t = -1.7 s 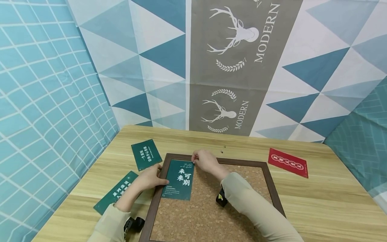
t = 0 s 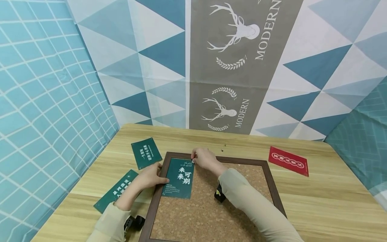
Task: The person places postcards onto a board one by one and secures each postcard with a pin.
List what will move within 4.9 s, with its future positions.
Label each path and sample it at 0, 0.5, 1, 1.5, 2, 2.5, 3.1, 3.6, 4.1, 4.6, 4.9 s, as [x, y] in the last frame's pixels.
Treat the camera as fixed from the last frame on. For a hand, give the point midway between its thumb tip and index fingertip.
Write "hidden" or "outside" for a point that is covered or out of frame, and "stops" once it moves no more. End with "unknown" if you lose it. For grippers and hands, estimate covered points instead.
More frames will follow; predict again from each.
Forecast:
right hand: [189, 161] [189, 161] [190, 160] [191, 158] [190, 159] [190, 161] [191, 161] [193, 158] [201, 156] [211, 155] [215, 154]

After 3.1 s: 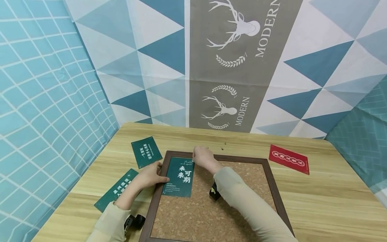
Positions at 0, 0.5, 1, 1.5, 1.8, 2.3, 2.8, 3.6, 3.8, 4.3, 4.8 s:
right hand: [191, 160] [193, 157] [201, 155] [211, 153] [215, 153] [219, 154] [228, 151] [241, 149] [245, 148] [252, 150] [259, 152]

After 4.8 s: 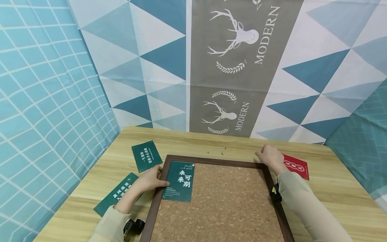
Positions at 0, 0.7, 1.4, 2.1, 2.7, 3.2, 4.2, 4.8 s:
red postcard: [290, 165] [290, 165] [290, 165] [292, 165] [292, 165] [292, 162] [294, 158] [296, 156]
right hand: [259, 156] [266, 159] [269, 166] [270, 167] [271, 167] [272, 166] [281, 164] [295, 160]

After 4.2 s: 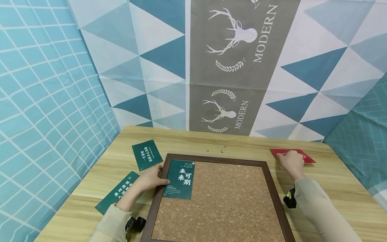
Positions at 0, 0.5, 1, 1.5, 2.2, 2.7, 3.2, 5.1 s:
red postcard: [293, 155] [294, 154] [294, 154] [293, 154] [292, 154] [290, 154] [289, 153] [258, 151]
right hand: [281, 161] [294, 158] unknown

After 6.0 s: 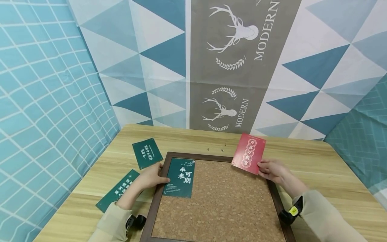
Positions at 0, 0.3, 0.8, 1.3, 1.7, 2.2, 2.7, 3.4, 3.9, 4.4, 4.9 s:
red postcard: [249, 154] [245, 155] [240, 158] [235, 161] [229, 167] [225, 170] [219, 177] [211, 186] [208, 190] [207, 192] [207, 193]
right hand: [254, 163] [251, 166] [246, 169] [241, 171] [237, 177] [233, 181] [227, 188] [220, 195] [217, 198] stops

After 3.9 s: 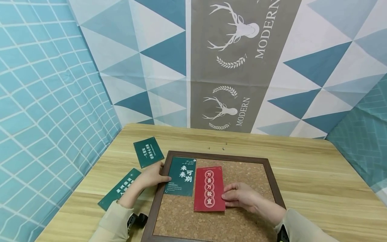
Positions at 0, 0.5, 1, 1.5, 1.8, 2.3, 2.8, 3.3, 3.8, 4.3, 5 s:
right hand: [218, 197] [217, 198] [218, 198] [218, 199] [218, 198] [218, 198] [219, 198] [219, 199] [218, 199] [219, 195] [225, 173]

